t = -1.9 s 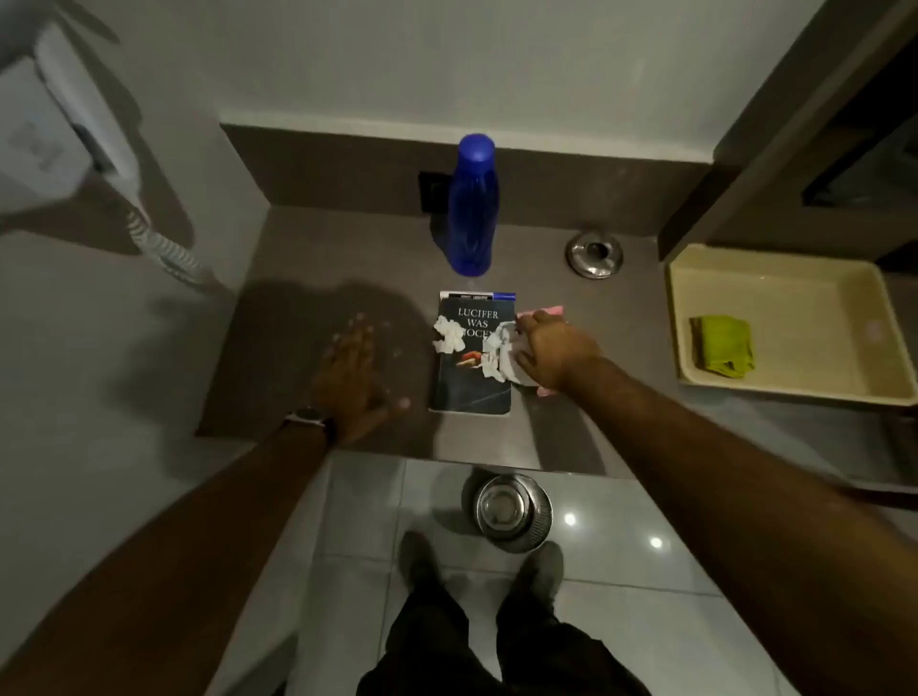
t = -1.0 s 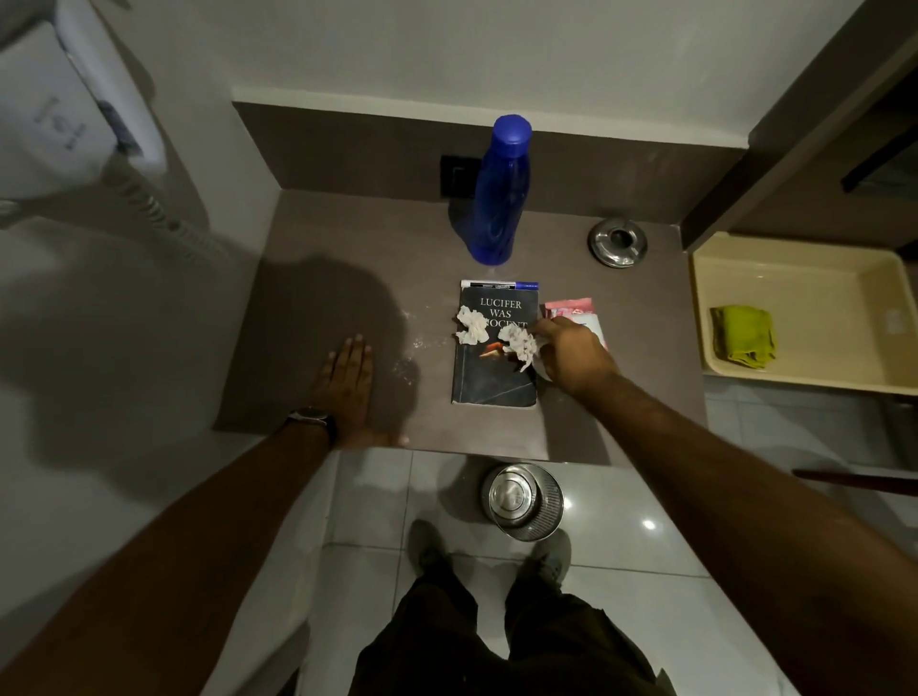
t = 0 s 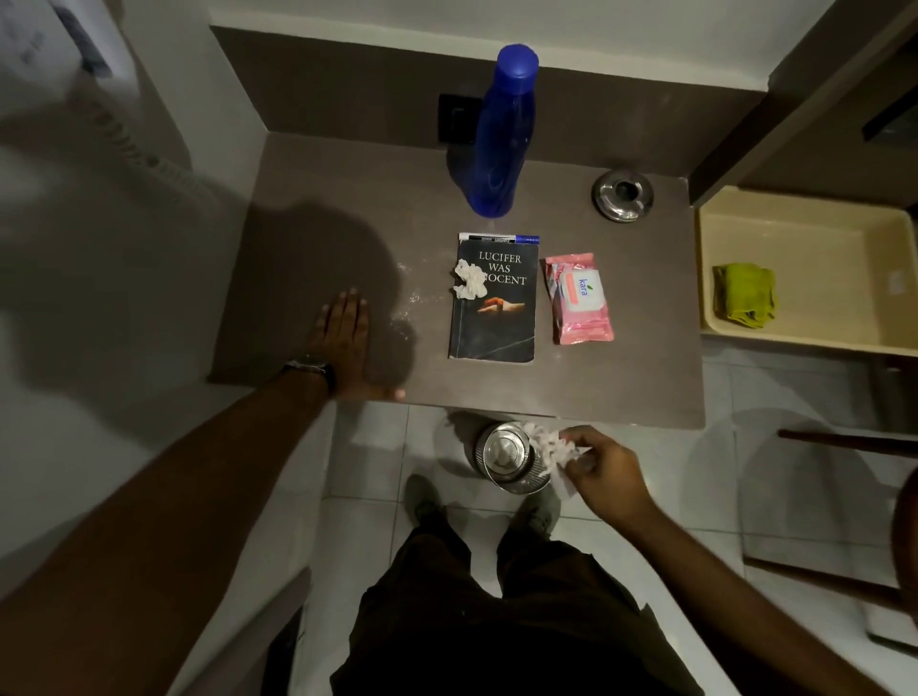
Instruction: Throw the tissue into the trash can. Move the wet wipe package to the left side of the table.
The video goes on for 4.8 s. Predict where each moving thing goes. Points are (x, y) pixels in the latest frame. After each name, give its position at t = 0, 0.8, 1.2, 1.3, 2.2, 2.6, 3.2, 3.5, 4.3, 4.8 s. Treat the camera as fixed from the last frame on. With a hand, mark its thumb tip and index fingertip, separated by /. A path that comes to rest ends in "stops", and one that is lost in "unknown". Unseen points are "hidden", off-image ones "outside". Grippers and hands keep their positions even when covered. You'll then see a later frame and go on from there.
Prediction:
crumpled white tissue: (552, 452) (532, 455) (512, 446) (512, 446) (512, 446) (512, 446) hidden hidden hidden hidden
crumpled white tissue: (469, 280) (469, 280) (469, 280) (469, 280) (460, 296) (536, 461) hidden hidden hidden hidden
pink wet wipe package: (579, 299) (579, 299) (579, 299) (579, 299) (579, 299) (579, 299) (579, 299) (579, 299) (575, 287) (573, 278)
right hand: (578, 463)/(560, 445) (553, 465)/(549, 450) (554, 493)/(543, 480) (539, 499)/(526, 489) (471, 319)/(469, 296) (537, 462)/(536, 448) (544, 492)/(543, 489) (555, 499)/(545, 500) (554, 309)/(609, 293) (550, 277)/(607, 259)

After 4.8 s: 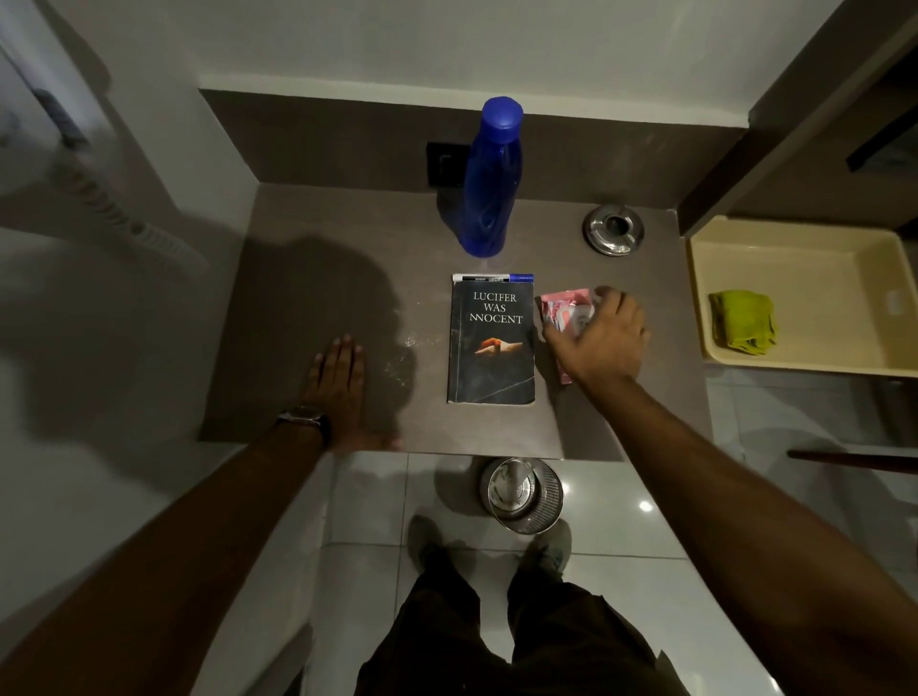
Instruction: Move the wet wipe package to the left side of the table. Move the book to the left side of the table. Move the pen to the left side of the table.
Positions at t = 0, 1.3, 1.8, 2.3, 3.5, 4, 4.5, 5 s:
pink wet wipe package: (571, 321) (330, 247) (311, 235) (291, 223) stops
black paperback book: (492, 340) (492, 340) (492, 340) (492, 340) (334, 275) (291, 316) (257, 350) (257, 350)
marker pen with blue cap: (493, 277) (493, 277) (493, 277) (493, 277) (493, 277) (493, 277) (493, 277) (471, 278)
right hand: (547, 318)/(603, 297) (295, 257)/(347, 245) unknown

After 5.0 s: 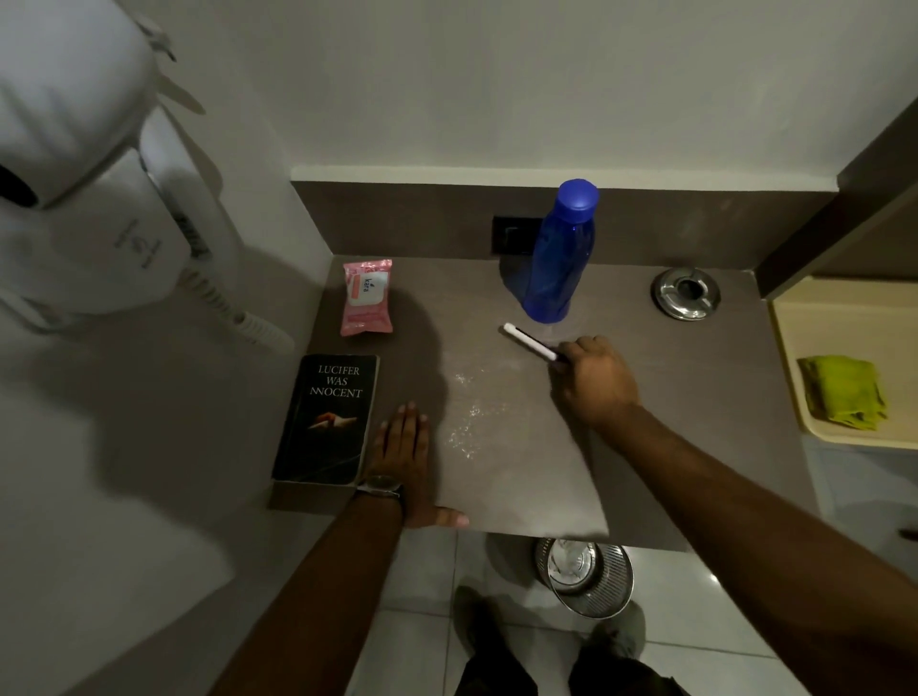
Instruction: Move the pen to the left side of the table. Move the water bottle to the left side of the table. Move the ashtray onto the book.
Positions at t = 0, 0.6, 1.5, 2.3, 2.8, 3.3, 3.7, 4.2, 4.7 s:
marker pen with blue cap: (538, 346) (414, 307) (397, 318) stops
blue water bottle: (561, 254) (561, 254) (561, 254) (559, 250) (459, 250) (408, 227) stops
round steel ashtray: (686, 294) (686, 294) (686, 294) (686, 294) (686, 294) (686, 294) (686, 294) (681, 289) (651, 292)
right hand: (560, 363)/(562, 352) (411, 324)/(423, 321) (406, 334)/(413, 329) (525, 290)/(571, 269) (443, 291)/(474, 260) (404, 276)/(425, 245) (566, 321)/(600, 302) (647, 304)/(716, 282) (625, 304)/(680, 287)

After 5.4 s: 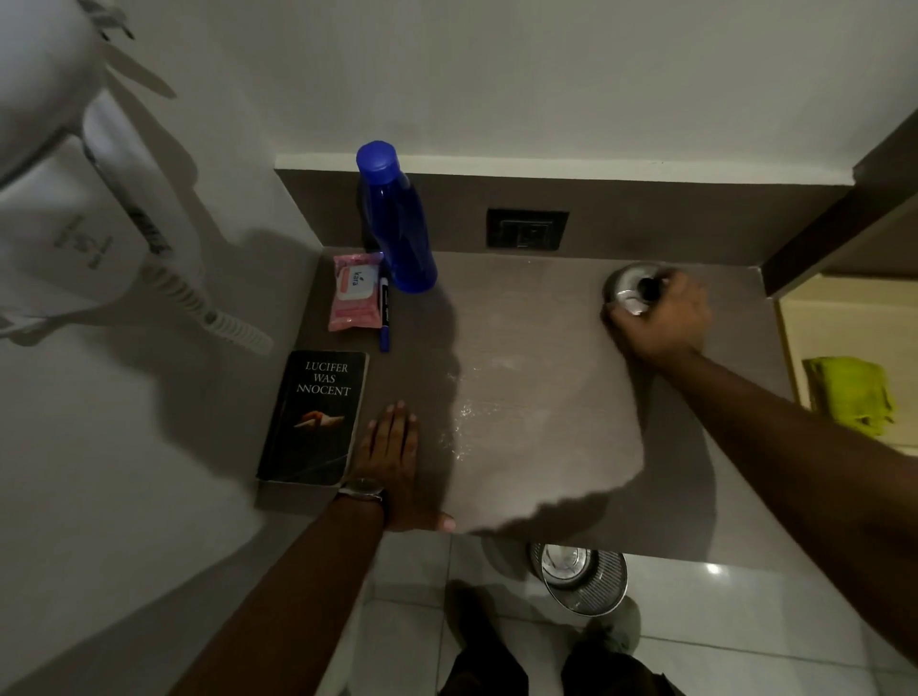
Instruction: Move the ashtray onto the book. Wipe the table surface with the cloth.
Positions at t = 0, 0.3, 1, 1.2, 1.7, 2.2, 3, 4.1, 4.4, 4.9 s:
round steel ashtray: (637, 290) (397, 365) (322, 419) stops
yellow-green cloth: (851, 395) (851, 395) (851, 395) (851, 395) (852, 376) (755, 308) (475, 349) (501, 451) (531, 355) (503, 494)
left hand: (457, 517)/(411, 416) (458, 521)/(407, 441) (456, 488)/(401, 442) (452, 480)/(396, 446) (460, 512)/(401, 432) (459, 485)/(401, 442) (453, 517)/(407, 412) (455, 523)/(407, 413) (453, 519)/(408, 410) (433, 477)/(407, 411)
right hand: (616, 308)/(665, 285) (385, 391)/(399, 343) (465, 415)/(477, 378) (768, 393)/(804, 383) (816, 393)/(889, 399) (759, 339)/(782, 330) (493, 370)/(471, 341) (547, 466)/(502, 443) (527, 384)/(540, 354) (538, 509)/(496, 490)

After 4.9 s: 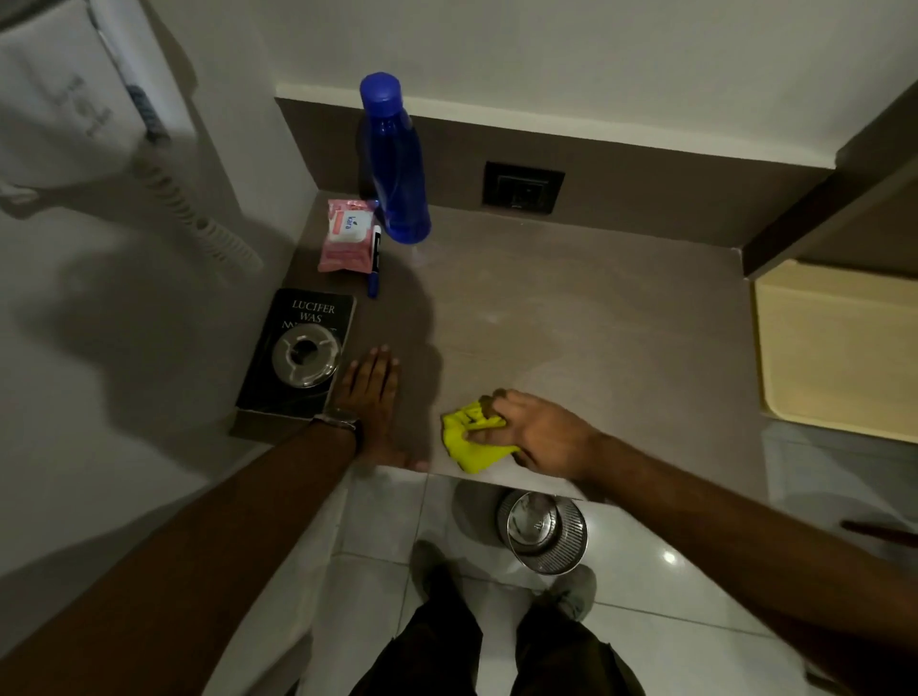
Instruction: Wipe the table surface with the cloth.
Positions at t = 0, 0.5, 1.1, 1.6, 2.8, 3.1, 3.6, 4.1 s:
yellow-green cloth: (476, 436) (568, 312) (525, 389) (518, 328) (647, 325) (512, 429) (531, 320) (409, 304)
left hand: (410, 416)/(390, 354) (422, 446)/(390, 356) (422, 449)/(391, 356) (431, 449)/(389, 355) (432, 456)/(391, 356) (426, 455)/(390, 354) (426, 454)/(391, 355) (428, 463)/(389, 377)
right hand: (508, 452)/(471, 431) (575, 351)/(576, 313) (541, 425)/(530, 379) (526, 365)/(526, 324) (635, 347)/(655, 325) (527, 468)/(512, 425) (540, 350)/(541, 315) (438, 319)/(424, 293)

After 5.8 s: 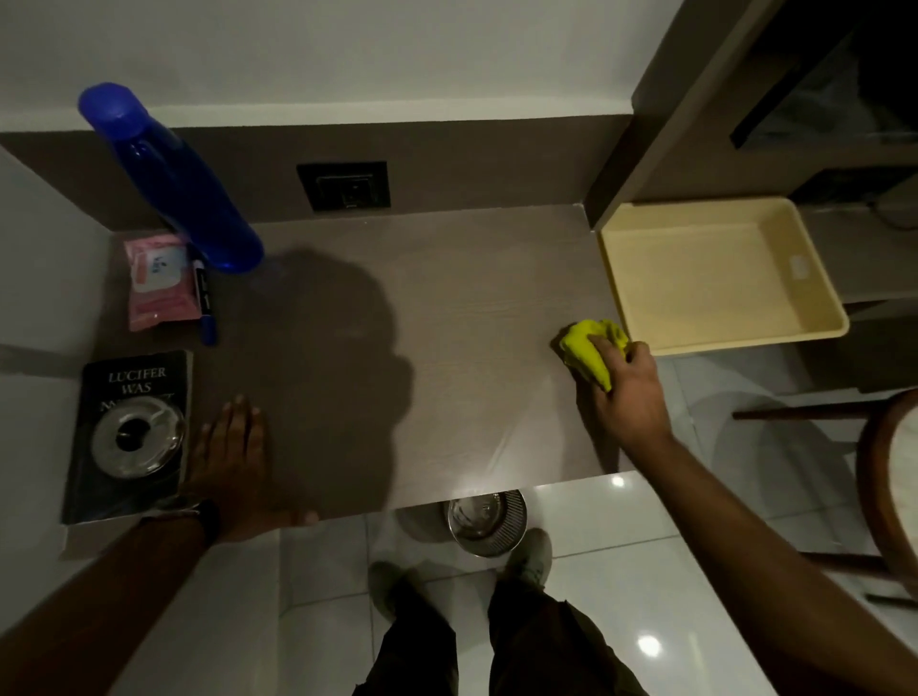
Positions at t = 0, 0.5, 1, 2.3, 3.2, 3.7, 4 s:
yellow-green cloth: (591, 350) (361, 492) (574, 354) (655, 293) (642, 296) (641, 293) (639, 288)
left hand: (324, 508)/(257, 418) (332, 496)/(260, 440) (320, 513)/(263, 434) (319, 512)/(254, 443) (319, 506)/(246, 406) stops
right hand: (594, 379)/(595, 333) (376, 529)/(359, 496) (562, 388)/(584, 345) (662, 313)/(673, 292) (636, 310)/(654, 320) (631, 308)/(641, 310) (628, 310)/(637, 307)

